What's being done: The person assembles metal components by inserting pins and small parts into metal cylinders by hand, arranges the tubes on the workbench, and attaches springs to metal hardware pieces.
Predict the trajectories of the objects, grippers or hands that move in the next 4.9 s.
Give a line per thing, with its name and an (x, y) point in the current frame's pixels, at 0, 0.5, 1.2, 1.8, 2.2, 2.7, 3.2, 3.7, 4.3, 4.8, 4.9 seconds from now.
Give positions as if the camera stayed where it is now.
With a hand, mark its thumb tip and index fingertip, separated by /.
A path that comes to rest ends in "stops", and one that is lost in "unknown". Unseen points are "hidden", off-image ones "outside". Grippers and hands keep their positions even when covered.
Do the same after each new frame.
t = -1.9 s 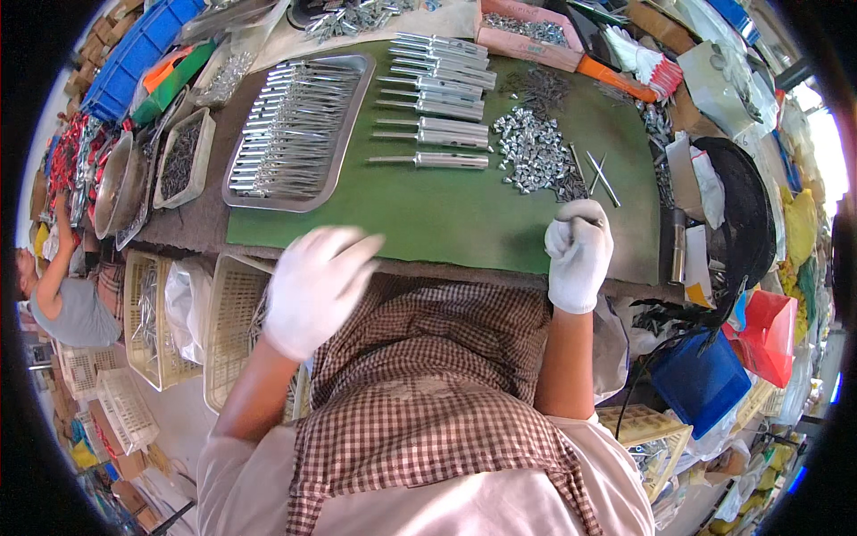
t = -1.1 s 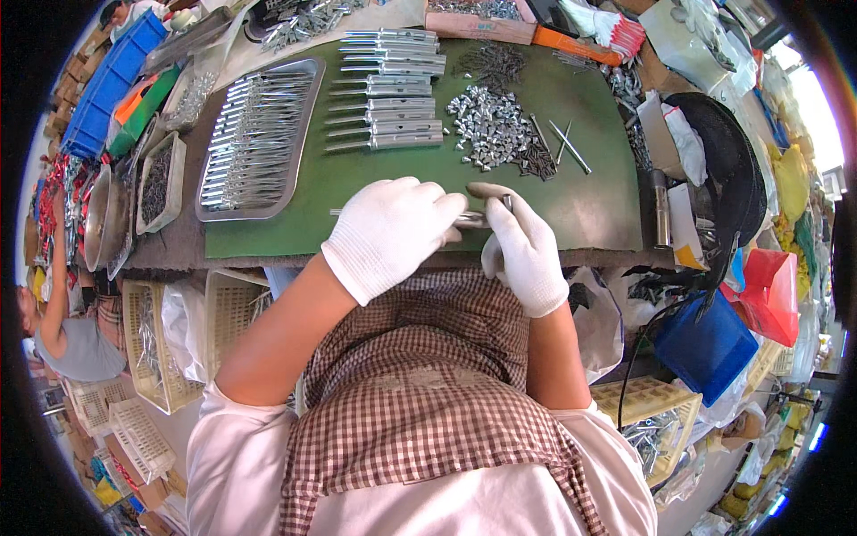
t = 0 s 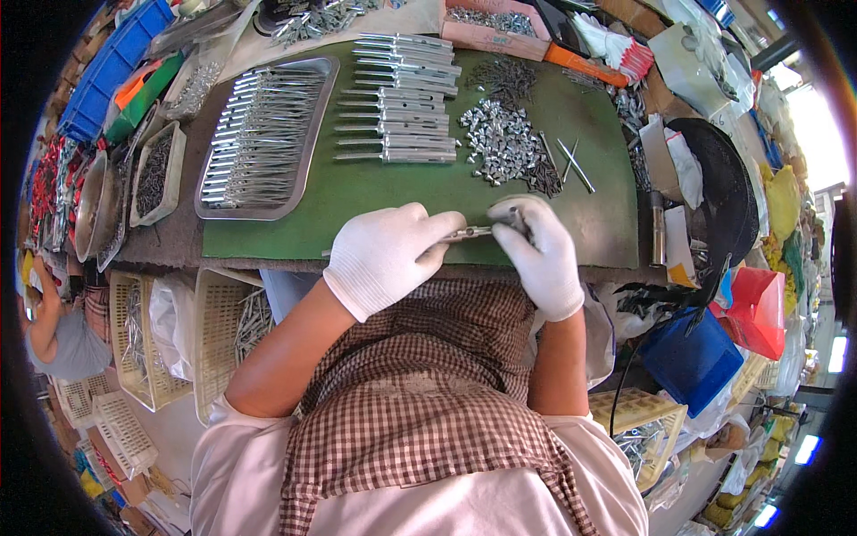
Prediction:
short dark metal punch tool: (518, 221) (496, 141) (507, 188) (497, 233) (495, 241) (504, 238) (512, 235) (523, 226) (536, 214) (532, 210) (532, 204)
left hand: (440, 246)/(453, 228) (448, 251)/(459, 237) (449, 252)/(458, 238) (450, 254)/(460, 239) (454, 257)/(456, 246) (451, 251)/(471, 232) (450, 257)/(461, 240) (465, 230)/(455, 222) (474, 240)/(462, 221) stops
right hand: (502, 225)/(502, 212) (499, 153)/(502, 144) (505, 191)/(505, 183) (490, 238)/(488, 216) (485, 247)/(484, 227) (511, 204)/(493, 213) (530, 207)/(502, 243) (557, 193)/(527, 221) (560, 188)/(522, 217) (549, 187)/(514, 214) (544, 182)/(512, 206)

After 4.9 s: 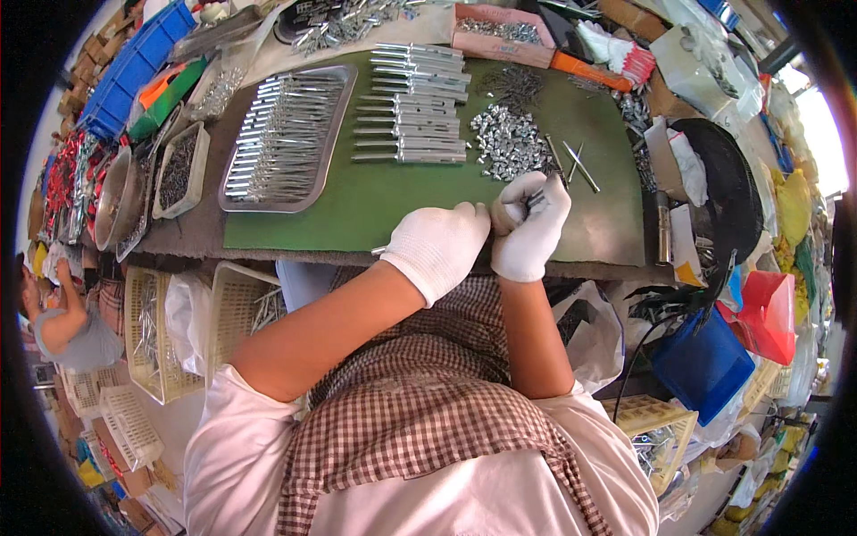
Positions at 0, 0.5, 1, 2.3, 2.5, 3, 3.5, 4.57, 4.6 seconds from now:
steel tube with protruding rod: (439, 239) (442, 239) (437, 233) (226, 291) hidden hidden hidden hidden hidden
steel tube with protruding rod: (416, 158) (416, 158) (416, 158) (416, 158) (416, 158) (410, 155) (410, 212) (424, 237) (423, 238)
short dark metal punch tool: (533, 202) (504, 232) (540, 197) (556, 206) (548, 200) (514, 213) (509, 213) (516, 223) (516, 223)
left hand: (475, 235)/(468, 218) (475, 240)/(468, 218) (471, 235)/(463, 213) (242, 294)/(232, 282) (244, 346)/(240, 343) (431, 172)/(428, 156) (437, 227)/(441, 200) (444, 241)/(457, 223) (443, 242)/(457, 223)
right hand: (545, 181)/(514, 204) (498, 233)/(494, 227) (516, 193)/(513, 192) (577, 175)/(552, 207) (566, 170)/(540, 203) (532, 185)/(514, 172) (497, 208)/(482, 201) (495, 229)/(494, 231) (495, 228)/(494, 231)

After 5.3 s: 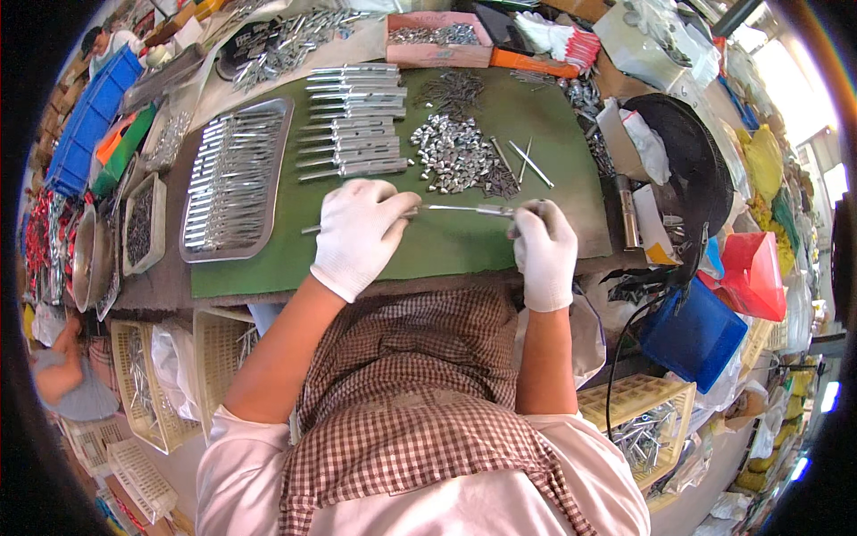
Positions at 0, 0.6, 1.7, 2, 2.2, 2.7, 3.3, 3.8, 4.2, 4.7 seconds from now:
steel tube with protruding rod: (364, 220) (513, 210) (494, 200) (504, 201) (504, 209) (486, 200) (303, 322) (191, 387) hidden hidden
short dark metal punch tool: (525, 201) (557, 183) (564, 211) (565, 192) (571, 185) hidden hidden hidden (541, 211) (537, 219)
thin steel plunger pin with spring: (471, 209) (495, 148) (516, 158) (533, 158) (557, 153) (533, 99) stops
shiny steel pin: (532, 163) (532, 163) (532, 163) (532, 163) (532, 163) (551, 164) hidden hidden hidden (534, 164)
left hand: (407, 226)/(417, 209) (523, 192)/(527, 198) (504, 186)/(518, 190) (517, 199)/(519, 200) (522, 209)/(519, 206) (516, 212)/(515, 208) (308, 319)/(302, 311) (181, 378)/(181, 372) (180, 325)/(174, 318) (377, 203)/(374, 181)
right hand: (520, 211)/(513, 216) (543, 183)/(555, 177) (558, 206)/(561, 195) (547, 181)/(551, 177) (550, 175)/(553, 180) (518, 196)/(522, 190) (546, 197)/(551, 189) (541, 187)/(551, 182) (529, 203)/(535, 197) (524, 209)/(529, 203)

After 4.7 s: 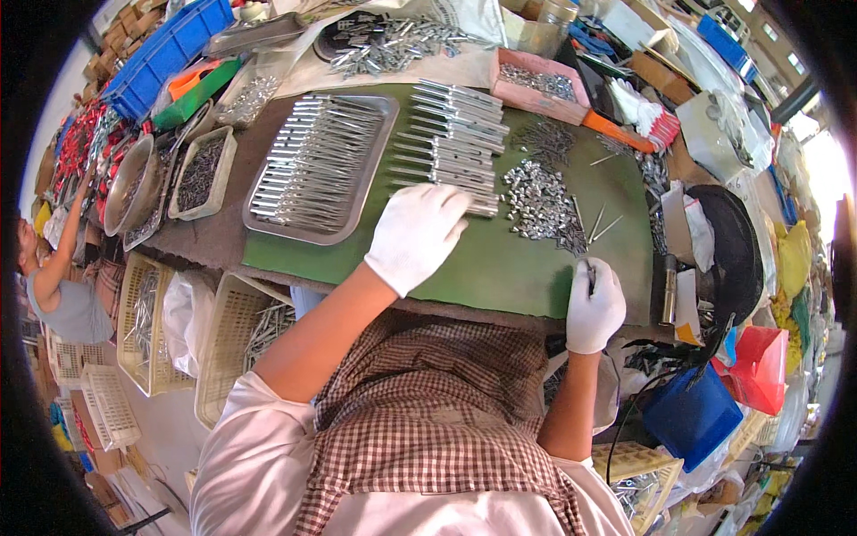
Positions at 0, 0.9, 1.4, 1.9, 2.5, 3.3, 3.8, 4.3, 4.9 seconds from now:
steel tube with protruding rod: (449, 202) (399, 260) (408, 268) (420, 259) (417, 283) (430, 282) (458, 294) (386, 269) (455, 283)
short dark metal punch tool: (592, 279) (449, 215) hidden hidden hidden (501, 262) (504, 301) (501, 285) (528, 283)
steel plunger rod with thick end: hidden hidden hidden (306, 143) (543, 211) (475, 258) hidden hidden (497, 283)
left hand: (458, 228)/(462, 207) (428, 264)/(422, 242) (441, 258)/(430, 240) (448, 257)/(436, 244) (439, 288)/(435, 261) (447, 293)/(428, 240) (467, 327)/(465, 262) (418, 286)/(425, 254) (455, 292)/(480, 269)
right hand: (584, 267)/(588, 263) (422, 213)/(419, 200) (307, 159)/(312, 144) (320, 141)/(327, 117) (556, 196)/(587, 134) (456, 284)/(466, 244) (457, 303)/(466, 279) (488, 283)/(477, 266) (507, 285)/(503, 288)

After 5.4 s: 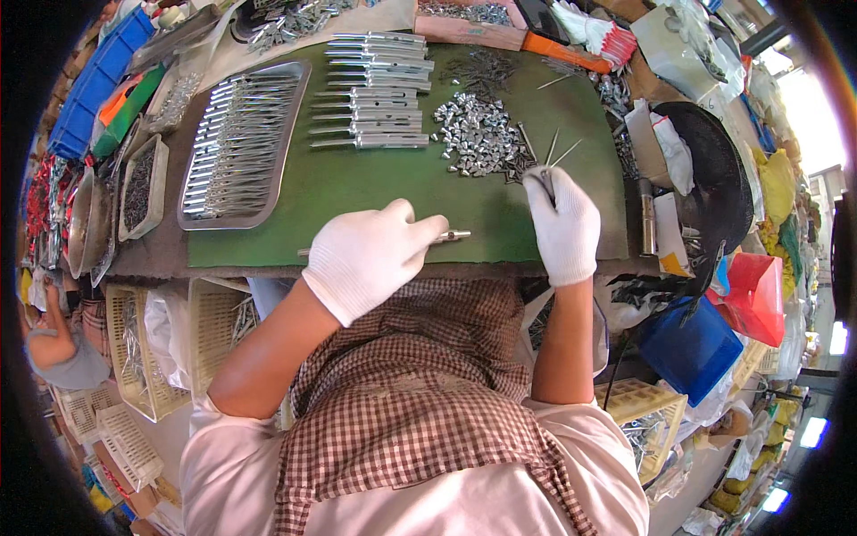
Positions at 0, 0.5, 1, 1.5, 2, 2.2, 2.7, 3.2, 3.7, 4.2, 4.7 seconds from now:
steel tube with protruding rod: (399, 243) (415, 240) (416, 237) (417, 241) (415, 240) (415, 240) (413, 247) (412, 247) (414, 225) hidden hidden
steel tube with protruding rod: (376, 141) (376, 141) (376, 141) (376, 141) (376, 141) (376, 141) (376, 141) (376, 141) (376, 141) (376, 141) (368, 169)
short dark metal punch tool: (548, 188) (524, 176) (496, 226) (533, 185) (515, 214) (496, 235) (484, 229) (534, 200) (536, 202) (528, 198) (501, 202)
steel plunger rod with thick end: (459, 234) (474, 231) (475, 230) (477, 230) (477, 230) hidden hidden hidden hidden hidden hidden
left hand: (416, 248)/(433, 231) (441, 246)/(452, 227) (448, 245)/(454, 226) (443, 244)/(450, 228) (443, 244)/(450, 227) (444, 245)/(451, 226) (440, 247)/(452, 227) (442, 249)/(458, 225) (446, 234)/(438, 227) (279, 323)/(275, 302) (400, 173)/(394, 158)
right hand: (523, 183)/(526, 180) (511, 182)/(515, 170) (477, 232)/(486, 219) (521, 184)/(523, 176) (499, 212)/(505, 203) (481, 235)/(483, 224) (480, 235)/(486, 224) (556, 179)/(518, 218) (551, 180)/(526, 220) (541, 174)/(510, 201) (491, 190)/(475, 162)

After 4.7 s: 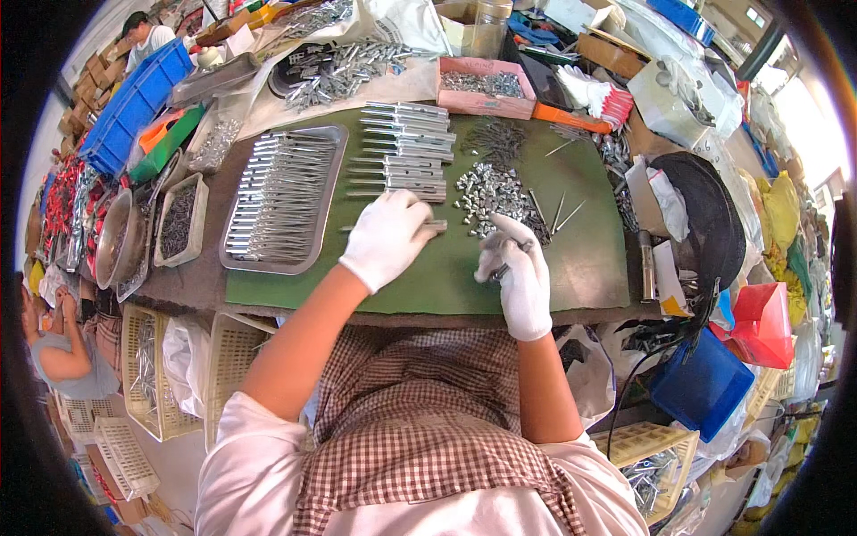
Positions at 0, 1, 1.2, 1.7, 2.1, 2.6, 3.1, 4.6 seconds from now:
steel tube with protruding rod: (399, 226) (426, 280) (428, 279) (425, 292) stops
short dark metal punch tool: (514, 257) (506, 271) (510, 272) (535, 262) (495, 201) (495, 286) (490, 235) hidden
left hand: (426, 231)/(421, 218) (437, 288)/(454, 268) (439, 287)/(456, 267) (446, 299)/(458, 281) (453, 300)/(463, 282) stops
right hand: (506, 247)/(492, 222) (482, 281)/(483, 271) (482, 282)/(484, 269) (507, 263)/(507, 256) (497, 213)/(506, 207) (485, 287)/(488, 277) (490, 242)/(494, 232) (493, 277)/(494, 256)

